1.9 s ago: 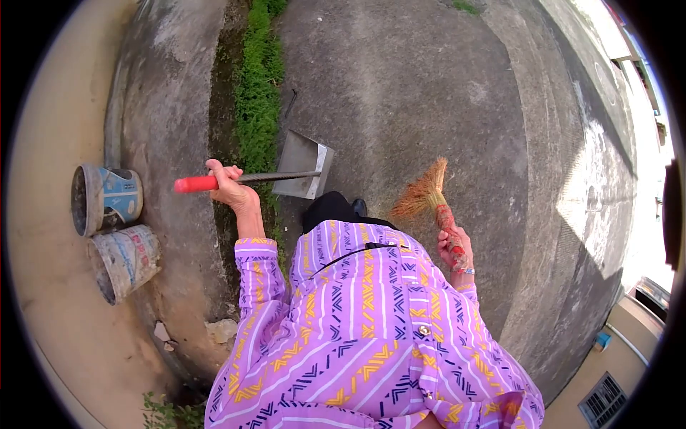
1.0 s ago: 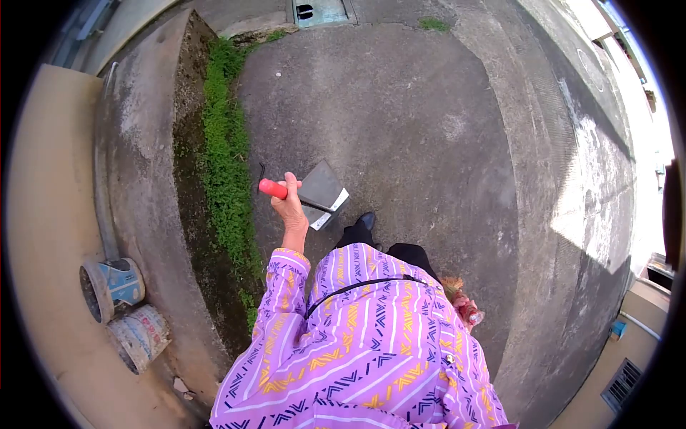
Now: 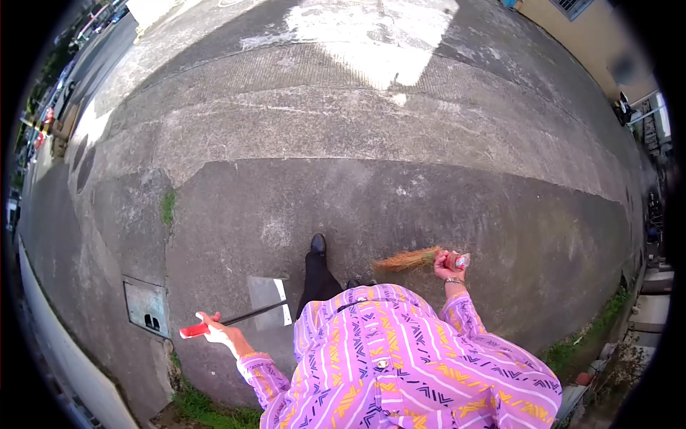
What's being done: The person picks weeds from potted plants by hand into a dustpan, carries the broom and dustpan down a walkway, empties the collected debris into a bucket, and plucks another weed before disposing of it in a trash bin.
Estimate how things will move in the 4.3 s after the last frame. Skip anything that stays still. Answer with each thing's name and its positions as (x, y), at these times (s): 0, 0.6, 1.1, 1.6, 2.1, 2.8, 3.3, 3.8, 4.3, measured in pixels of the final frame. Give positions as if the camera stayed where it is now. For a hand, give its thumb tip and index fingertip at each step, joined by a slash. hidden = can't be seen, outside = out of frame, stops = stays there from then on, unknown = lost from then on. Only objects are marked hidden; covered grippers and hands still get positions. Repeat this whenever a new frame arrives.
metal dustpan with long red-tipped handle: (269, 302) (261, 116) (287, 51) (313, 18) outside outside outside outside outside
straw broom with red-wrapped handle: (431, 256) (416, 184) (409, 61) (397, 34) (410, 26) (440, 1) outside outside outside
left hand: (200, 313)/(205, 316) (207, 115)/(212, 125) (246, 34)/(246, 44) outside/(278, 4) outside outside outside outside outside
right hand: (455, 250)/(449, 250) (449, 174)/(440, 170) (432, 66)/(427, 63) (409, 36)/(404, 36) (420, 25)/(417, 24) (455, 3)/(452, 1) outside outside outside

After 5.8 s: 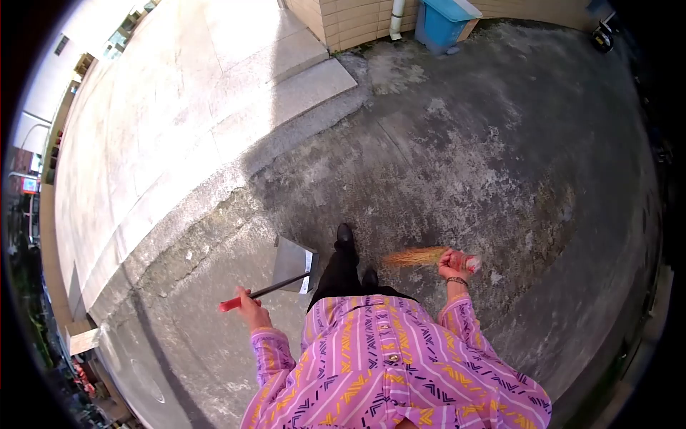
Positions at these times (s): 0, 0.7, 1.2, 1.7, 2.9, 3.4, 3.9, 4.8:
metal dustpan with long red-tipped handle: (295, 267) (287, 119) (285, 50) (290, 22) (305, 70) stops
straw broom with red-wrapped handle: (434, 256) (436, 136) (415, 64) (413, 32) (406, 26) stops
left hand: (236, 288)/(244, 292) (231, 145)/(237, 151) (247, 57)/(247, 63) (271, 30)/(271, 34) (285, 65)/(287, 69) (287, 59)/(289, 63) stops
right hand: (465, 254)/(457, 251) (434, 96)/(429, 104) (418, 22)/(410, 22) outside (343, 54)/(345, 51) stops

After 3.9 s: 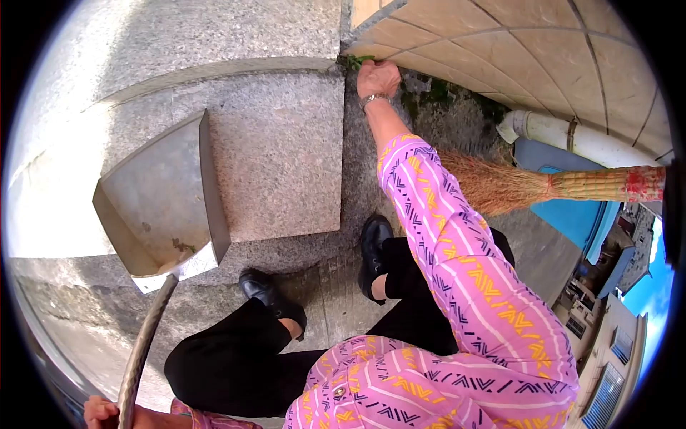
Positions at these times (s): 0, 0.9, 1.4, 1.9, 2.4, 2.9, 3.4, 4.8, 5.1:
small green weed: (359, 60) (362, 62) (362, 62) (361, 59) (382, 70) (359, 64) (367, 65) (412, 87) (421, 126)
right hand: (368, 62)/(374, 66) (375, 66)/(377, 64) (370, 68)/(370, 69) (361, 59)/(360, 60) (373, 70)/(378, 71) (358, 72)/(366, 68) (364, 73)/(371, 74) (408, 94)/(412, 97) (417, 134)/(420, 135)

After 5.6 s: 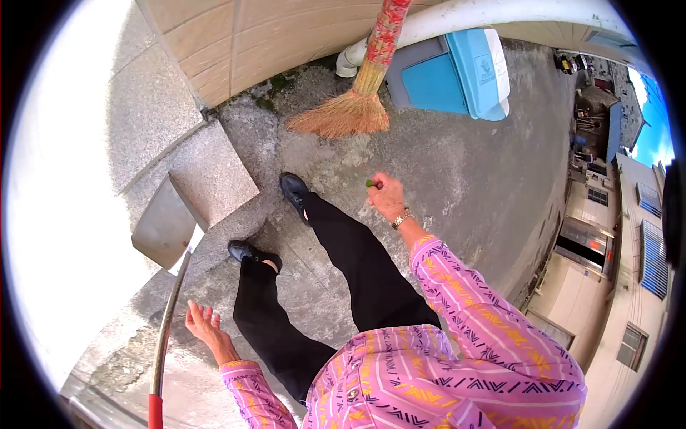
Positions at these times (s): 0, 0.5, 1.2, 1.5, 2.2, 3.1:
small green weed: (372, 183) (471, 193) (498, 180) (507, 159) (499, 89) hidden
white trash bin lid: (497, 66) (497, 66) (500, 69) (530, 65) (534, 61) (523, 78)
left hand: (189, 304)/(192, 307) (366, 211)/(355, 213) (515, 119)/(514, 114) (554, 93)/(555, 94) (557, 80)/(560, 83) (512, 127)/(515, 119)
right hand: (371, 186)/(371, 187) (468, 195)/(468, 195) (497, 180)/(499, 180) (508, 159)/(509, 159) (504, 94)/(502, 92) (479, 154)/(477, 150)

